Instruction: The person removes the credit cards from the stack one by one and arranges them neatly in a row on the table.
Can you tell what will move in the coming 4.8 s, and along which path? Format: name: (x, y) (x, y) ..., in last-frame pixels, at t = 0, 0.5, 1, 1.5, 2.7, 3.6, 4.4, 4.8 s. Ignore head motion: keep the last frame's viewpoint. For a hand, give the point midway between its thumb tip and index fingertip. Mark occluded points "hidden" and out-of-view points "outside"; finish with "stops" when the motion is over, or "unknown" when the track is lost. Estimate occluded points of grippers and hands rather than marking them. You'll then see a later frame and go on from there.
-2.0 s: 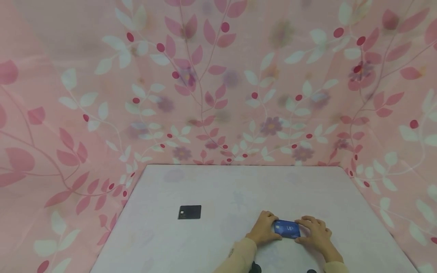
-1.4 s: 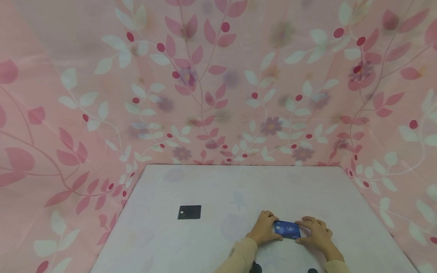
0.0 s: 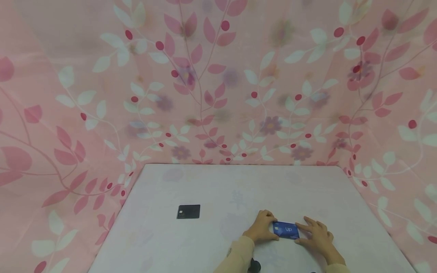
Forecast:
left hand: (278, 232) (277, 231) (277, 231) (277, 231) (277, 232) (273, 227) (255, 220) (245, 217)
right hand: (296, 236) (295, 235) (296, 236) (296, 236) (295, 235) (297, 227) (274, 219) (263, 218)

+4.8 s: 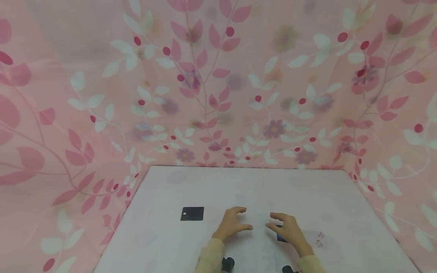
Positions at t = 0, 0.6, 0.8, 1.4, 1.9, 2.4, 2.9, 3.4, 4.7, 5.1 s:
left hand: (248, 220) (226, 214) (219, 211) (206, 209) (194, 209) (189, 212) stops
right hand: (267, 221) (247, 217) (241, 216) (227, 213) (217, 211) (210, 212) (207, 213) (201, 215) (199, 215) (195, 214)

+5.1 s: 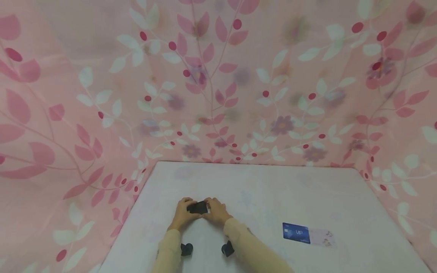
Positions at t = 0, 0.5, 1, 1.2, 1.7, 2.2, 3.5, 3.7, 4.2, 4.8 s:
black credit card: (197, 208) (198, 208) (199, 209) (199, 208) (198, 209) (199, 208) (213, 215) (217, 214) (226, 213) (234, 214)
left hand: (197, 210) (197, 210) (196, 210) (197, 210) (196, 210) (195, 211) (205, 218) (208, 218) (218, 217) (226, 216)
right hand: (201, 210) (201, 211) (204, 211) (204, 211) (204, 206) (206, 206) (219, 216) (222, 216) (233, 214) (241, 216)

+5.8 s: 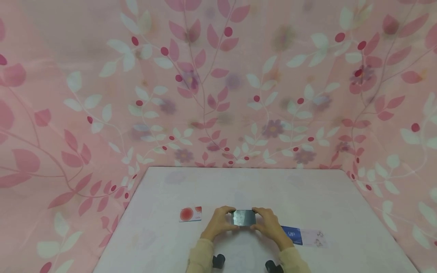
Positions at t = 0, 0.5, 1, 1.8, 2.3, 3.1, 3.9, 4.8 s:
black credit card: (244, 218) (250, 220) (253, 221) (259, 224) (260, 224) (260, 225) (262, 226) (263, 228)
left hand: (236, 220) (242, 223) (246, 224) (251, 226) (252, 226) (253, 226) (255, 227) (256, 230)
right hand: (251, 220) (257, 222) (261, 224) (267, 226) (268, 227) (270, 228) (273, 230) (273, 232)

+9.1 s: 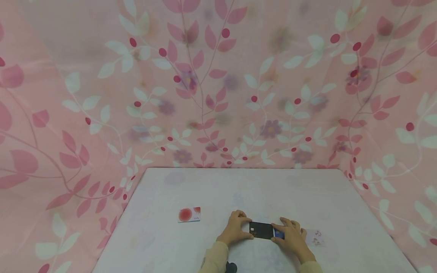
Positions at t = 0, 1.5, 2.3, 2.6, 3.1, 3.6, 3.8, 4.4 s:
left hand: (252, 231) (227, 225) (203, 218) (196, 217) (186, 216) (183, 216) stops
right hand: (272, 234) (239, 224) (222, 219) (214, 217) (207, 213) (197, 213) (194, 215) (192, 217)

